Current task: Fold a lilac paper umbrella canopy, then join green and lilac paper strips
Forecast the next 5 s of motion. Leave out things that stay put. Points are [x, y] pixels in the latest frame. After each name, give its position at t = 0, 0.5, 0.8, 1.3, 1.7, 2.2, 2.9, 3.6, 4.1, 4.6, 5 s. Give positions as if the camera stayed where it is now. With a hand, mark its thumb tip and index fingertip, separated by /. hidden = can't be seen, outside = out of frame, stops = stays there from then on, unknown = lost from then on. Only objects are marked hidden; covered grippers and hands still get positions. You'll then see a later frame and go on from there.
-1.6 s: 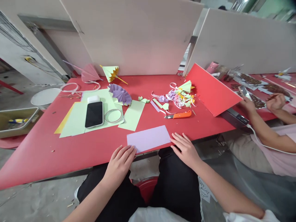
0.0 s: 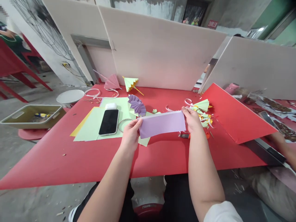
lilac paper strip: [162, 124] [154, 135] [156, 139] [157, 142] [157, 144] [158, 142] [158, 141] [159, 140] [156, 132] [164, 145] [162, 146]
thin white tape backing strip: [162, 114] hidden hidden hidden hidden hidden hidden hidden [178, 117] [191, 117] hidden
left hand: [143, 119]/[142, 120] [150, 123]/[150, 123] [155, 128]/[156, 128] [153, 132]/[157, 133] [155, 131]/[157, 132] [156, 131]/[158, 132] [155, 130]/[158, 130] [156, 130]/[158, 131] [141, 126]/[139, 128] [143, 149]/[141, 151] [146, 157]/[144, 158]
right hand: [183, 107]/[184, 113] [158, 124]/[153, 123] [161, 127]/[156, 124] [163, 130]/[158, 130] [163, 128]/[159, 130] [165, 126]/[161, 129] [163, 128]/[158, 128] [168, 125]/[166, 127] [190, 113]/[190, 114] [208, 108]/[208, 108] unknown

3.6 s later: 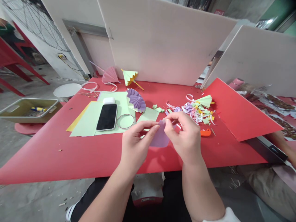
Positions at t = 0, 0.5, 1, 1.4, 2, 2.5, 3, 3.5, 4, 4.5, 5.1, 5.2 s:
lilac paper strip: [160, 137] [156, 128] [164, 142] [162, 142] [170, 149] [185, 150] [173, 149] [169, 148] [168, 146] stops
light green paper strip: [148, 116] [148, 116] [148, 116] [148, 116] [148, 116] [153, 138] [151, 142] [156, 136] [159, 140] [156, 139] [154, 137] [154, 137]
thin white tape backing strip: hidden [180, 112] [193, 113] hidden hidden hidden hidden hidden hidden hidden hidden hidden
left hand: [157, 126]/[158, 127] [140, 121]/[138, 123] [142, 146]/[140, 148] [146, 153]/[143, 155] [155, 163]/[151, 161] [153, 172]/[153, 156] [131, 152]/[133, 145] [143, 160]/[150, 151] [154, 168]/[160, 159] [155, 170]/[155, 152] [147, 161]/[152, 150] [145, 160]/[150, 148]
right hand: [169, 121]/[167, 123] [193, 109]/[193, 110] [211, 104]/[212, 104] unknown

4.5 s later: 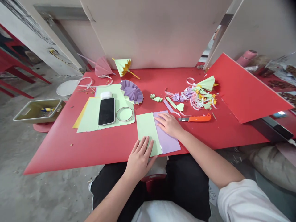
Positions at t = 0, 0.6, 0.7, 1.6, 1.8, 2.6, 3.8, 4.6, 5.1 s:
lilac paper strip: [166, 134] [166, 134] [166, 134] [167, 134] [167, 134] hidden [165, 128] stops
left hand: [155, 155]/[154, 141] [147, 149]/[151, 139] [144, 148]/[149, 137] [150, 152]/[156, 141] [150, 152]/[156, 142] [152, 151]/[156, 141] [160, 157]/[158, 142] [159, 140]/[156, 127] [159, 135]/[152, 118]

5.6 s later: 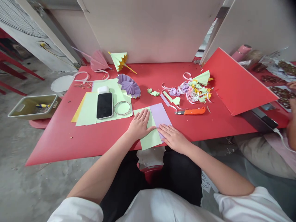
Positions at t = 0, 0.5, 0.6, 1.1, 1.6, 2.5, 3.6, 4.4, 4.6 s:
lilac paper strip: [162, 120] [164, 126] [163, 126] [163, 126] [163, 126] [163, 126] [163, 125] [163, 124] [163, 122]
left hand: [156, 127]/[150, 112] [148, 115]/[147, 106] [146, 112]/[145, 103] [147, 109]/[144, 110] [146, 111]/[146, 115] [141, 120]/[145, 116] [143, 111]/[129, 97] [142, 112]/[136, 100] [143, 112]/[136, 100]
right hand: [163, 138]/[157, 129] [157, 114]/[152, 112] [155, 108]/[149, 107] [155, 107]/[150, 106] [155, 107]/[150, 107] [151, 109]/[149, 109] [154, 108]/[151, 107] [155, 108]/[151, 107] [161, 112]/[157, 111]

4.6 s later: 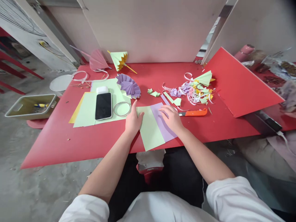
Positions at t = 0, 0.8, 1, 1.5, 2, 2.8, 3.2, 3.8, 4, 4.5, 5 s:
light green paper strip: [150, 128] [149, 126] [149, 126] [148, 125] [149, 125] [149, 121] [150, 121] [151, 120] stops
left hand: [142, 113]/[136, 100] [159, 150]/[159, 144] [158, 147]/[159, 145] [157, 143]/[157, 145] [156, 141]/[156, 144] [159, 138]/[160, 137] [158, 138]/[160, 137] [158, 137]/[160, 135] [157, 136]/[160, 134] [156, 132]/[158, 133] [153, 128]/[154, 131]
right hand: [162, 113]/[157, 112] [170, 142]/[164, 139] [169, 142]/[164, 140] [169, 142]/[166, 143] [170, 142]/[165, 143] stops

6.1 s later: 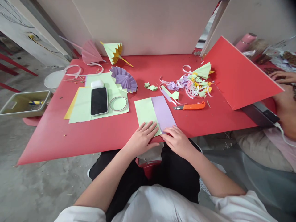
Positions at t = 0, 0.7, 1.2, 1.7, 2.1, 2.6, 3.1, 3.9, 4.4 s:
left hand: [159, 144]/[160, 128] [161, 155]/[162, 129] [160, 157]/[164, 132] [159, 157]/[164, 133] [160, 157]/[164, 132] [150, 113]/[152, 109] [156, 108]/[150, 98] [152, 109]/[151, 99] [157, 113]/[151, 101]
right hand: [166, 137]/[161, 136] [167, 146]/[160, 140] [162, 124]/[157, 119] [156, 118]/[151, 112] [152, 114]/[146, 108] [155, 110]/[152, 99] [157, 137]/[155, 125] [161, 127]/[156, 121] [160, 129]/[156, 121]

